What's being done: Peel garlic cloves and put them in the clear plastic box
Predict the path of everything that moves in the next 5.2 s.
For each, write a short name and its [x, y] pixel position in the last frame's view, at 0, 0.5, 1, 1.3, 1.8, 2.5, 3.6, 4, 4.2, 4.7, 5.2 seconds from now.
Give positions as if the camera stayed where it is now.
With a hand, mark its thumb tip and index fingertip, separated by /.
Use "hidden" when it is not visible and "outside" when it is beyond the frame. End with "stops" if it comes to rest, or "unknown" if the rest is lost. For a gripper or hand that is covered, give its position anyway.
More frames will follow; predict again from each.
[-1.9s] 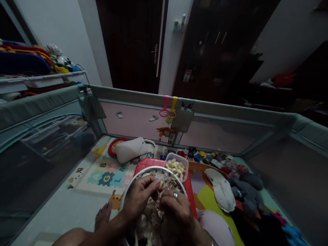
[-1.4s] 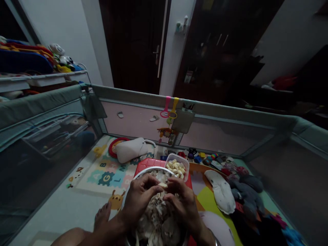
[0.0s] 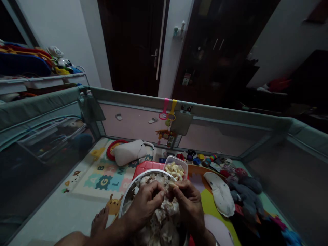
garlic clove: [170, 186] [171, 183] [165, 187] [166, 188] [167, 187] [163, 195] [170, 191] [169, 192] [169, 193] [167, 194] [169, 189]
left hand: [165, 191]/[166, 199] [165, 199]/[167, 206] [161, 191]/[166, 194] [161, 194]/[164, 200] [159, 194]/[163, 199] [156, 193]/[161, 198] [164, 199]/[171, 194] [165, 200]/[171, 198] [165, 203]/[171, 199] [162, 200]/[167, 201] [154, 187]/[154, 194]
right hand: [173, 188]/[173, 189] [174, 181]/[174, 179] [167, 190]/[166, 187] [167, 191]/[165, 186] [166, 191]/[167, 185] [165, 198]/[165, 192] [171, 191]/[171, 188] [169, 194]/[173, 192] [169, 195]/[173, 193] [170, 194]/[171, 192] [172, 186]/[165, 180]

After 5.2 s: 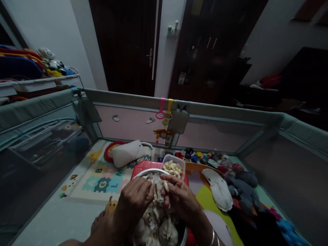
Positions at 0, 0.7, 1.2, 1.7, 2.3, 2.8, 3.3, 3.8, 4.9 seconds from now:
garlic clove: [166, 187] [163, 191] [163, 191] [164, 190] [162, 190] [161, 194] [166, 188] [163, 193] hidden
left hand: [152, 185]/[152, 192] [157, 192]/[163, 193] [160, 194]/[159, 196] [151, 186]/[155, 188] [158, 194]/[163, 192] [155, 194]/[160, 197] [160, 192]/[160, 199] [157, 193]/[162, 195] [151, 183]/[152, 185]
right hand: [168, 184]/[162, 178] [167, 189]/[161, 185] [165, 189]/[162, 185] [166, 189]/[163, 188] [162, 194]/[163, 187] [161, 196]/[162, 191] [166, 192]/[167, 180] [163, 197]/[165, 187] [179, 165]/[177, 165]

